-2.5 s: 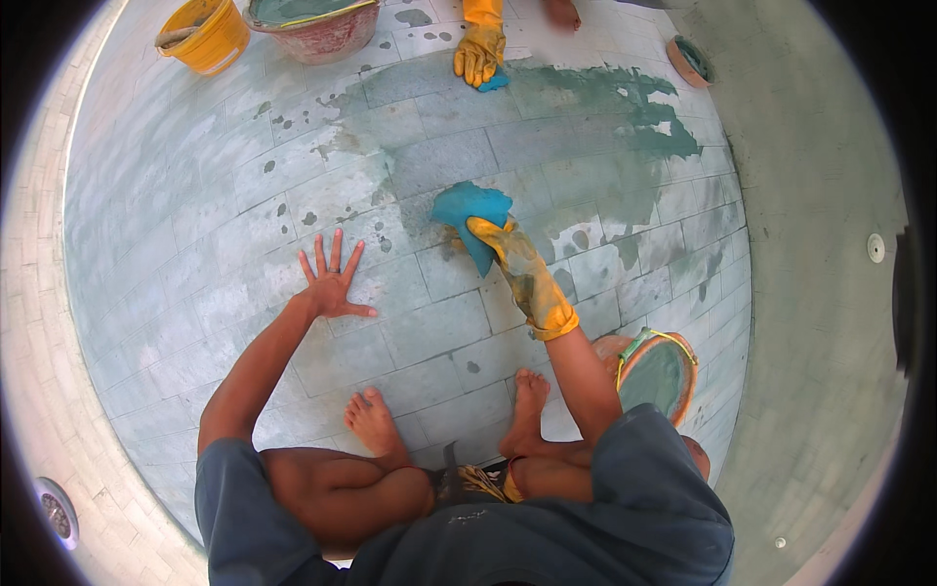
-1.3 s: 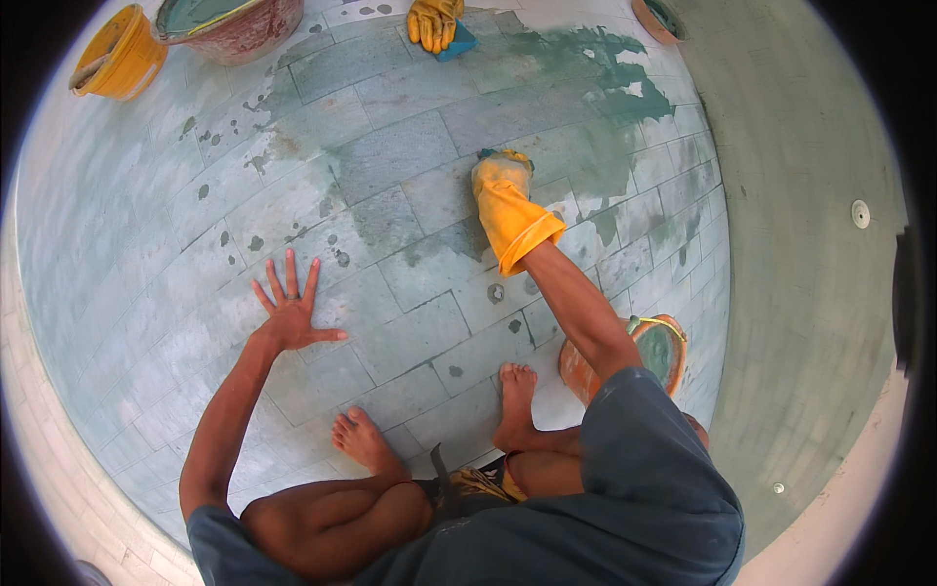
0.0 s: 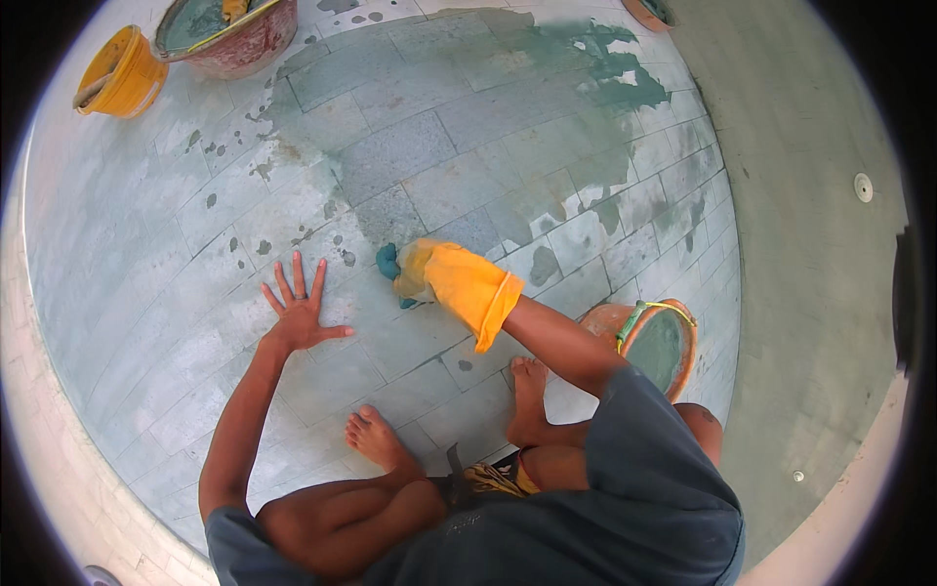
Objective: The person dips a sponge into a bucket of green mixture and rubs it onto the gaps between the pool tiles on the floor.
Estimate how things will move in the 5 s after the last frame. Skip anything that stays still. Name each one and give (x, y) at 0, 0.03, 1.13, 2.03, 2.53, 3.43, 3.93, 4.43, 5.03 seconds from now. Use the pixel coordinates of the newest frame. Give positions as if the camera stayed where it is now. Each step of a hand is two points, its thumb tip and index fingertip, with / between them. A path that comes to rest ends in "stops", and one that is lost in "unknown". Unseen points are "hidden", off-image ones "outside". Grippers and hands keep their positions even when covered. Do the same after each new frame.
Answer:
blue sponge: (391, 265) (394, 256) (391, 49) (316, 62) (377, 149) (661, 344) (649, 334) (648, 339) (640, 342)
left hand: (353, 338)/(320, 262) (350, 339)/(317, 263) (361, 346)/(330, 269) (367, 346)/(339, 269) (367, 338)/(338, 262) (341, 340)/(320, 274) (354, 354)/(337, 287) unknown
right hand: (416, 271)/(419, 264) (410, 268)/(415, 262) (405, 70)/(405, 59) (334, 62)/(329, 50) (370, 153)/(374, 149) (677, 332)/(669, 318) (637, 340)/(641, 335) (644, 349)/(649, 341) (615, 340)/(622, 333)

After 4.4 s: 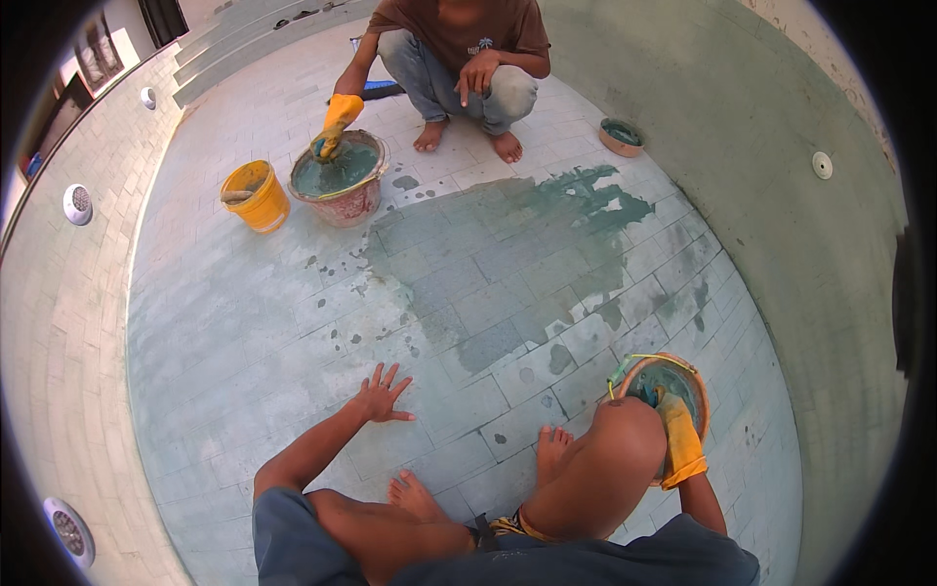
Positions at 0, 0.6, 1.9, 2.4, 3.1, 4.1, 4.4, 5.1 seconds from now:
blue sponge: (650, 391) (654, 406) (672, 410) (669, 410) (668, 414) (667, 399) (669, 400) (676, 356)
right hand: (647, 398)/(654, 395) (629, 407)/(638, 404) (668, 394)/(669, 385) (676, 399)/(674, 387) (678, 403)/(675, 389) (670, 398)/(663, 399) (667, 397)/(660, 404) (674, 347)/(667, 330)

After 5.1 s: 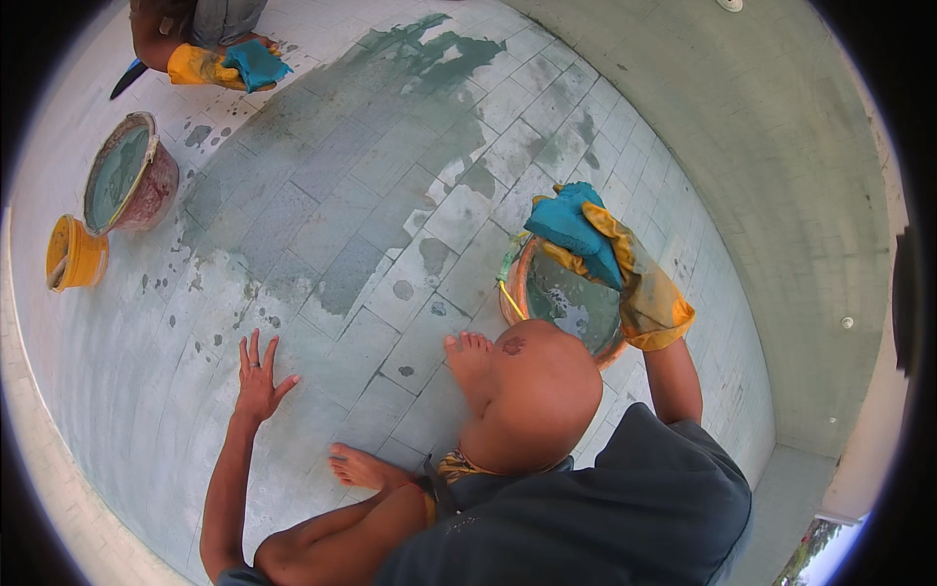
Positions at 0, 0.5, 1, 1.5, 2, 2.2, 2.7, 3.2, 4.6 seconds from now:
blue sponge: (574, 227) (551, 190) (583, 291) (600, 269) (588, 281) (586, 284) (597, 260) (589, 272) (598, 294)
left hand: (295, 381)/(272, 338) (398, 260)/(372, 232) (381, 288)/(364, 263) (366, 303)/(347, 279) (371, 304)/(351, 280) (372, 306)/(353, 282) (360, 282)/(340, 259) (370, 279)/(351, 257) (328, 296)/(306, 280)
right hand: (569, 219)/(553, 195) (556, 202)/(534, 177) (589, 298)/(574, 291) (584, 277)/(586, 265) (578, 286)/(583, 281) (572, 285)/(579, 289) (600, 267)/(591, 239) (589, 288)/(573, 256) (611, 302)/(597, 271)

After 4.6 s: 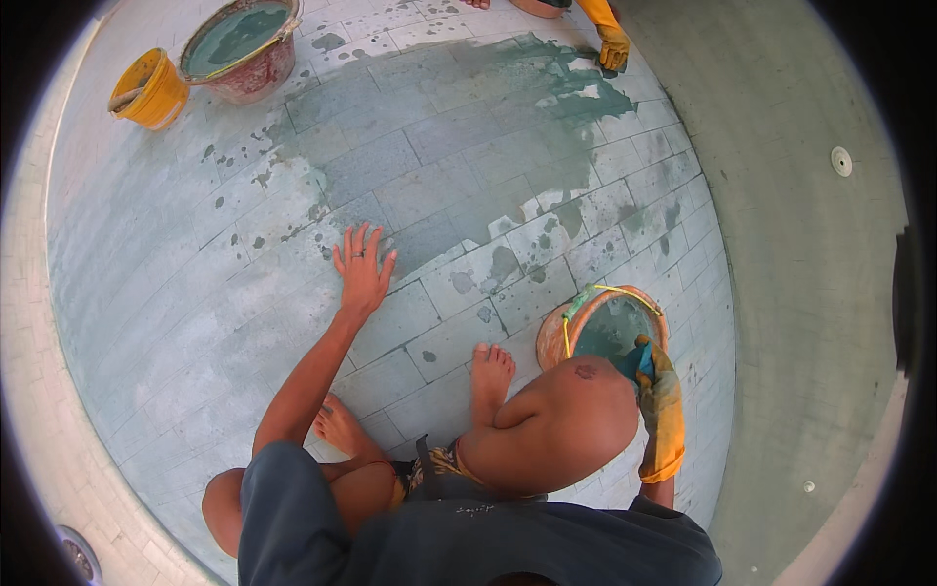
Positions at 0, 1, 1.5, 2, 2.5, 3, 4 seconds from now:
blue sponge: (634, 363) (659, 343) (662, 309) (498, 91) (388, 93) (395, 49) (354, 58)
left hand: (393, 255)/(378, 229) (369, 245)/(355, 220) (325, 238)/(304, 218) (264, 235)/(235, 235) (274, 232)/(243, 229) stops
right hand: (642, 375)/(642, 343) (682, 342)/(666, 309) (693, 302)/(662, 275) (495, 91)/(513, 77) (400, 102)/(379, 80) (394, 55)/(391, 41) (358, 75)/(340, 60)

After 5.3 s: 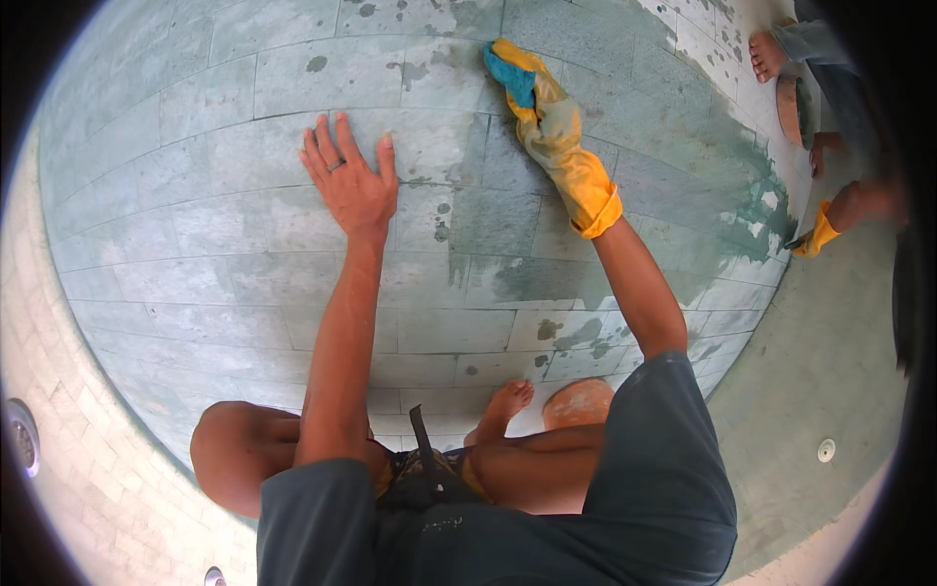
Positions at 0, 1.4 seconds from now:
blue sponge: (509, 76) (480, 81)
right hand: (511, 91)/(500, 59) (489, 88)/(474, 56)

